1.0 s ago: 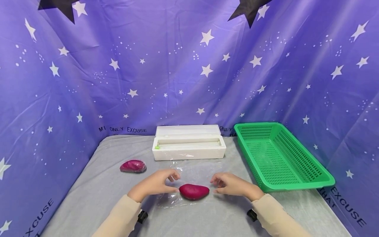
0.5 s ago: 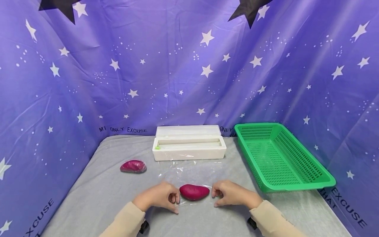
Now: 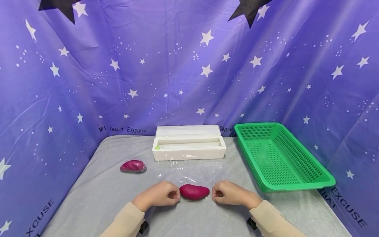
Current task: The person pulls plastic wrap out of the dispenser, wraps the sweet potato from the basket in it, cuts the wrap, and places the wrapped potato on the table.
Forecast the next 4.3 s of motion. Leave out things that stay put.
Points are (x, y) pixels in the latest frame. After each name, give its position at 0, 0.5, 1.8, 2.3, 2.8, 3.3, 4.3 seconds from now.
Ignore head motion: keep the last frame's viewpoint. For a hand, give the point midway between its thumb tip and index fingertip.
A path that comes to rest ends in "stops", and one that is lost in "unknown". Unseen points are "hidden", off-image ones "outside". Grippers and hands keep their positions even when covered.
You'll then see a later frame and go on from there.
purple sweet potato: (194, 192) (194, 188) (194, 184) (194, 184) (195, 184) (194, 181) (193, 176)
clear plastic wrap sheet: (191, 179) (192, 177) (192, 175) (192, 175) (193, 175) (193, 173) (192, 170)
left hand: (178, 202) (180, 194) (182, 181) (188, 177) (194, 184) (194, 183) (192, 177)
right hand: (218, 201) (218, 194) (211, 184) (211, 185) (213, 183) (206, 179) (198, 179)

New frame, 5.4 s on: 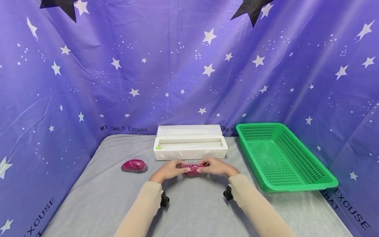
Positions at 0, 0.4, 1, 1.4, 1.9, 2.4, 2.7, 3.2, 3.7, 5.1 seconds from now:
purple sweet potato: (193, 170) (193, 168) (195, 167) (195, 164) stops
left hand: (191, 169) (192, 166) (194, 166) (194, 164) (194, 162) (194, 161) (195, 162) (195, 162) (194, 162) (165, 149)
right hand: (200, 170) (201, 168) (201, 167) (207, 160) (203, 161) (205, 159) (207, 157) (219, 146) (227, 143) (227, 145)

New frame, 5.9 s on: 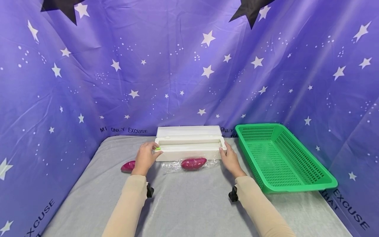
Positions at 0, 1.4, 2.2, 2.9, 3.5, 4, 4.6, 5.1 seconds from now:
green slide cutter: (158, 149) (167, 149) (172, 149) (175, 148) (179, 148) (179, 148) (188, 148) (192, 148)
left hand: (162, 150) (166, 151) (170, 152) (176, 151) (181, 149) (181, 149) (190, 149) (194, 149)

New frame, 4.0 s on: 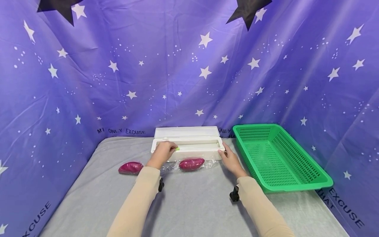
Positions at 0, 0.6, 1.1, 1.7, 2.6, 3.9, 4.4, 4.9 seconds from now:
green slide cutter: (177, 149) (186, 149) (190, 149) (198, 148) (209, 149) (217, 150) (222, 149) (222, 147)
left hand: (179, 149) (188, 149) (192, 149) (201, 149) (212, 148) (220, 149) (221, 150) (221, 146)

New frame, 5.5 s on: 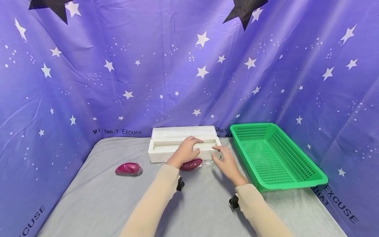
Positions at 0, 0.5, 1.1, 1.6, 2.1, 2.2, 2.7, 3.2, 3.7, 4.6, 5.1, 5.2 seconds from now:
purple sweet potato: (190, 165) (191, 163) (189, 163) (190, 163) (191, 165) (191, 165) (191, 170) (192, 174) (192, 179) stops
clear plastic wrap sheet: (192, 165) (191, 164) (189, 163) (190, 163) (190, 164) (190, 165) (191, 168) (191, 171) (192, 177) stops
left hand: (204, 146) (194, 159) (187, 165) (188, 166) (189, 168) (189, 168) (189, 172) (190, 174) (188, 179) (188, 174) stops
right hand: (215, 152) (204, 160) (200, 161) (200, 160) (201, 160) (201, 160) (202, 166) (203, 171) (203, 178) (199, 176) (198, 180) (198, 180)

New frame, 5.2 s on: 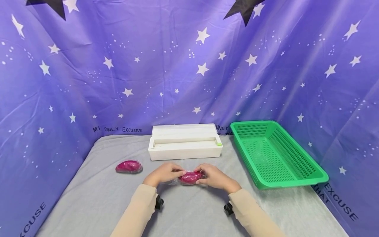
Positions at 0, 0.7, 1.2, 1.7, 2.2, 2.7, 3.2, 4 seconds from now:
purple sweet potato: (191, 178) (192, 174) (191, 171) (192, 170) (192, 170) (193, 171) (193, 174) (191, 177)
left hand: (188, 174) (191, 176) (191, 173) (191, 169) (191, 166) (190, 165) (188, 171) (189, 174)
right hand: (198, 178) (197, 175) (198, 171) (197, 165) (196, 167) (196, 168) (195, 171) (196, 175)

